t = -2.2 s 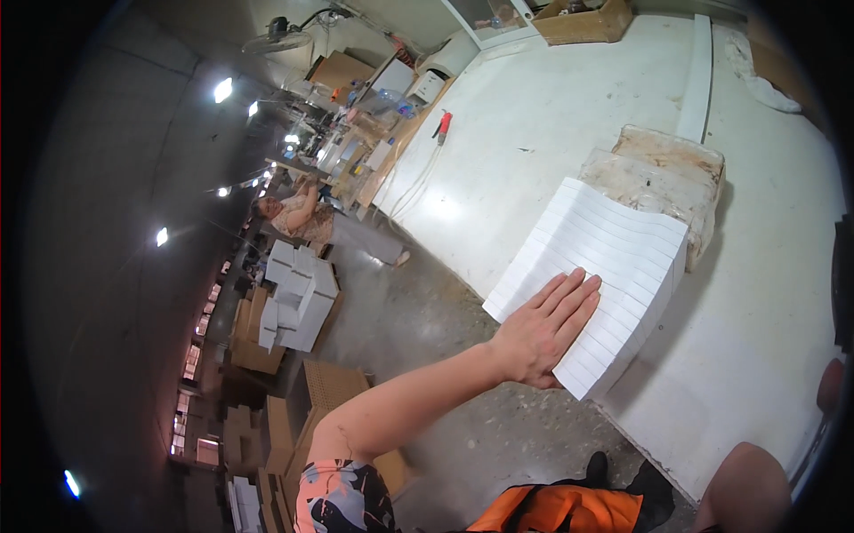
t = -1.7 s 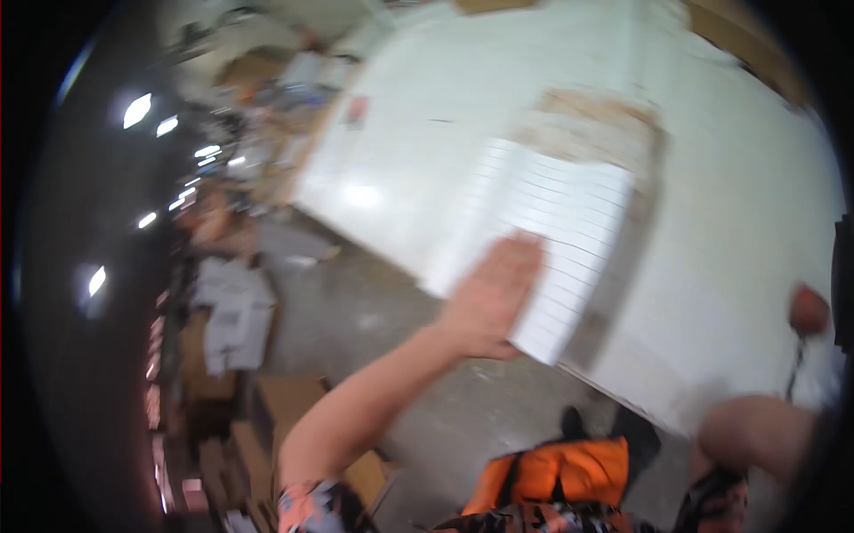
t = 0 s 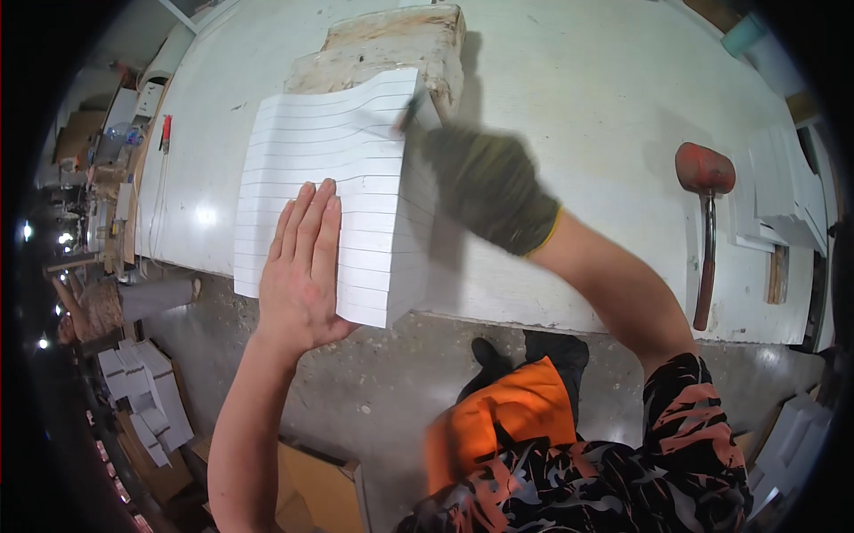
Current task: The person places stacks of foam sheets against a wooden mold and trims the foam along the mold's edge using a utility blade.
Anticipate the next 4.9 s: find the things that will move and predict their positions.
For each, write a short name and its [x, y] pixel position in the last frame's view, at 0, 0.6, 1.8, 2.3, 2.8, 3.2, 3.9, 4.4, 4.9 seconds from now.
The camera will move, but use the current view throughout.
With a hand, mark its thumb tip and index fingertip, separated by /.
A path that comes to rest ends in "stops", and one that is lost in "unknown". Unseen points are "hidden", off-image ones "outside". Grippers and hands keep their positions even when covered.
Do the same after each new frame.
black utility blade: [382, 125] [420, 72] hidden [388, 134] [408, 81] [424, 46] [400, 92] [383, 132] [390, 162]
right hand: [421, 244]/[413, 208] [448, 109]/[446, 88] [433, 353]/[397, 331] [421, 185]/[404, 168] [420, 339]/[402, 329] [445, 89]/[442, 65] [427, 289]/[397, 264] [428, 215]/[412, 190] [436, 231]/[415, 201]

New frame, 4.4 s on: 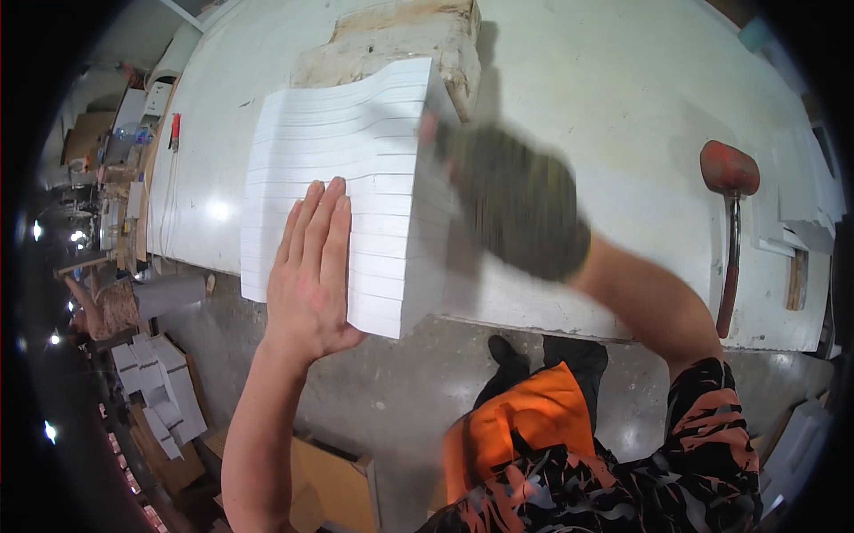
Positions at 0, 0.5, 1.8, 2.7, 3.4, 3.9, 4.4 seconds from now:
black utility blade: [403, 120] [412, 153] hidden [421, 70] hidden hidden [687, 339]
left hand: [366, 287]/[342, 198] [368, 285]/[342, 198] [373, 283]/[347, 196] [373, 286]/[347, 198] [363, 294]/[342, 199] [397, 299]/[355, 195] [405, 327]/[303, 300]
right hand: [453, 212]/[435, 185] [461, 229]/[439, 196] [450, 352]/[432, 330] [475, 127]/[446, 90] [453, 279]/[426, 258] [500, 390]/[484, 368] [679, 371]/[679, 352]

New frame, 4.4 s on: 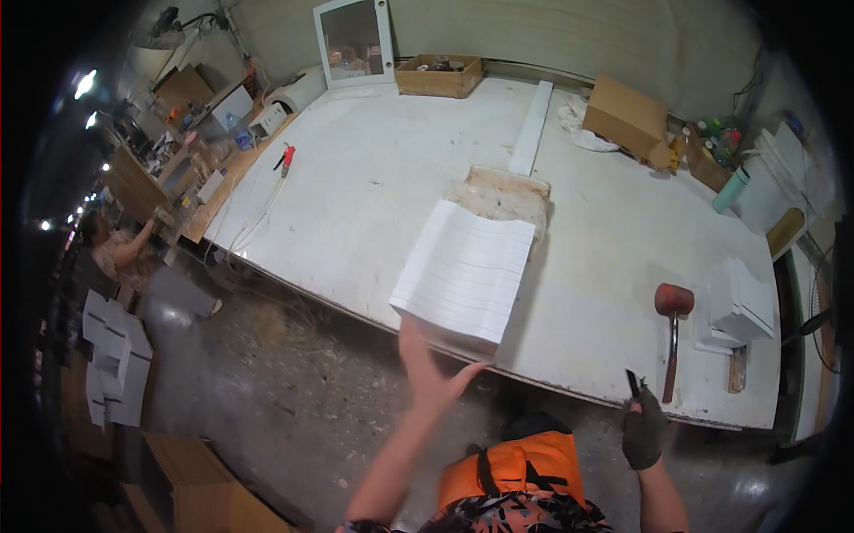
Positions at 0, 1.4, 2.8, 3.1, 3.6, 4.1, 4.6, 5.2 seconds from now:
black utility blade: [634, 385] [452, 206] hidden hidden [429, 207] [444, 214] [458, 221] [438, 216]
left hand: [469, 363]/[419, 324] [484, 356]/[477, 343] [522, 358]/[514, 351] [526, 368]/[519, 359] [485, 359]/[473, 357] [503, 348]/[499, 344] [501, 354]/[491, 342] [505, 368]/[472, 345]
right hand: [631, 405]/[630, 394] [474, 204]/[453, 197] [457, 264]/[445, 256] [438, 267]/[430, 266] [462, 209]/[436, 190] unknown

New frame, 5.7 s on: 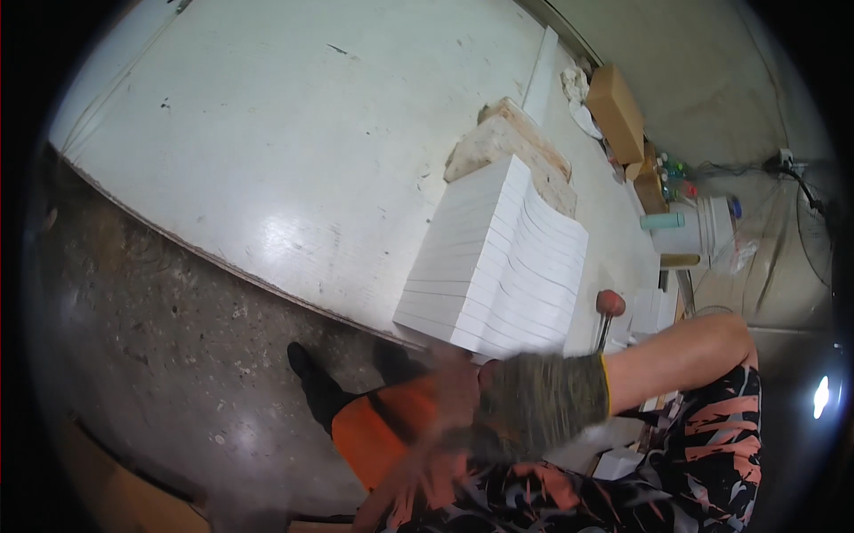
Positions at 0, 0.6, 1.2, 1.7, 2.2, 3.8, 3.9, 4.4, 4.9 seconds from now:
black utility blade: [491, 164] [498, 153] [491, 185] [484, 214] [477, 241] hidden [473, 205] [470, 189] [466, 172]
left hand: [501, 362]/[457, 332] [507, 359]/[464, 352] [502, 358]/[463, 345] [502, 362]/[473, 322] [500, 360]/[458, 347] [484, 358]/[442, 326] [479, 363]/[440, 334] [486, 358]/[444, 325] [494, 358]/[449, 345]
right hand: [503, 309]/[478, 283] [519, 178]/[486, 151] [513, 223]/[476, 189] [482, 357]/[460, 333] [491, 283]/[465, 250] [495, 287]/[477, 259] [504, 244]/[483, 199] [459, 330]/[478, 268] [491, 215]/[461, 183]

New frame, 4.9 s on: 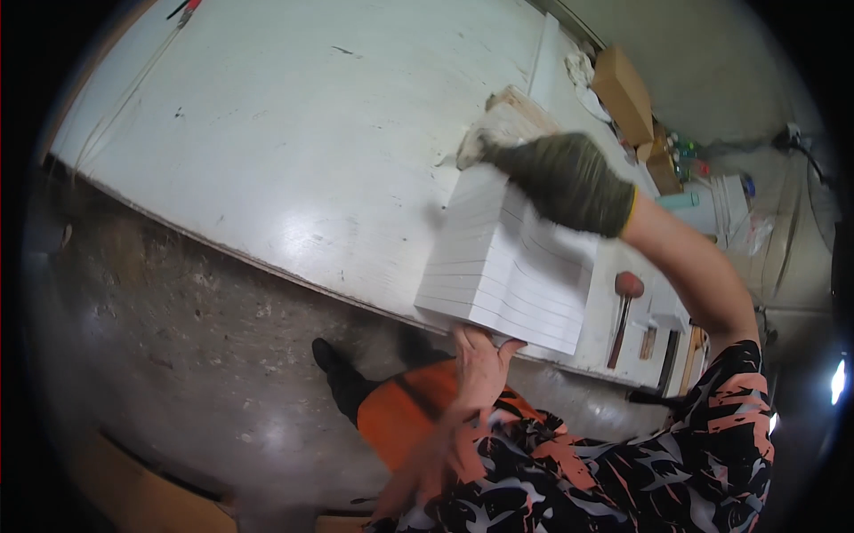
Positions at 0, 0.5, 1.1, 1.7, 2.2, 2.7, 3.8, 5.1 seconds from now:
black utility blade: [490, 153] [507, 147] [550, 215] [582, 275] [589, 288] stops
stack of white foam sheets: [510, 260] [510, 260] [510, 260] [510, 260] [510, 260] [510, 260] [524, 248] [532, 246]
left hand: [522, 340]/[478, 327] [531, 340]/[491, 328] [524, 339]/[477, 315] [489, 338]/[480, 314] [453, 339]/[456, 329] [320, 30]/[515, 2] [487, 262]/[477, 224] [474, 158]/[466, 160]
right hand: [515, 193]/[484, 162] [530, 208]/[503, 168] [499, 409]/[505, 397] [614, 281]/[637, 256] [499, 327]/[535, 256] [506, 325]/[537, 260] [503, 319]/[524, 257] [569, 263]/[581, 224]

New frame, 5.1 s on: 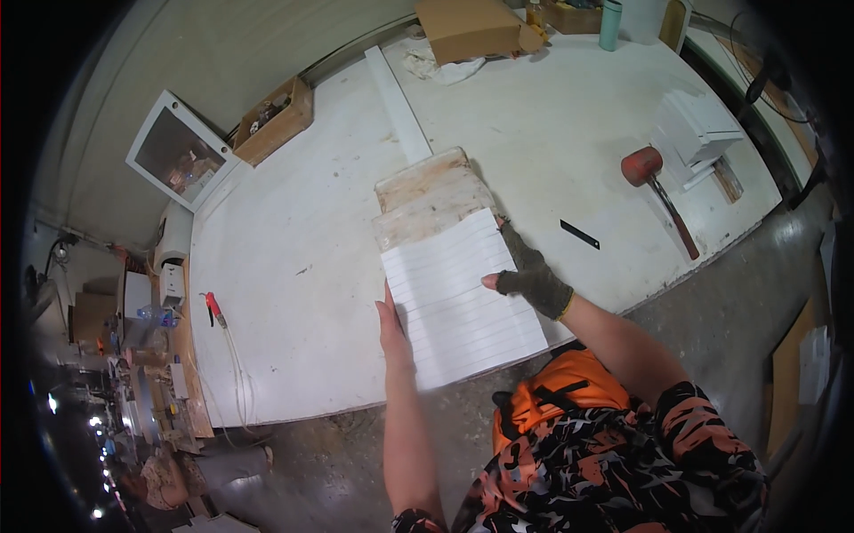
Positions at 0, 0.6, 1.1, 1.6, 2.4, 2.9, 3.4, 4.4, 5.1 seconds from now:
left hand: [373, 300]/[392, 280] [373, 301]/[394, 279] [435, 390]/[409, 358] [442, 380]/[417, 362] [463, 372]/[440, 358] [375, 327]/[373, 312] [379, 354]/[366, 340] [483, 422]/[469, 406] [473, 405]/[451, 406]
right hand: [487, 283]/[498, 220] [490, 278]/[497, 220] [526, 374]/[543, 303] [523, 351]/[530, 308] [520, 348]/[523, 306] [535, 266]/[524, 243] [634, 356]/[619, 275] [591, 253]/[605, 232] [580, 243]/[576, 225]

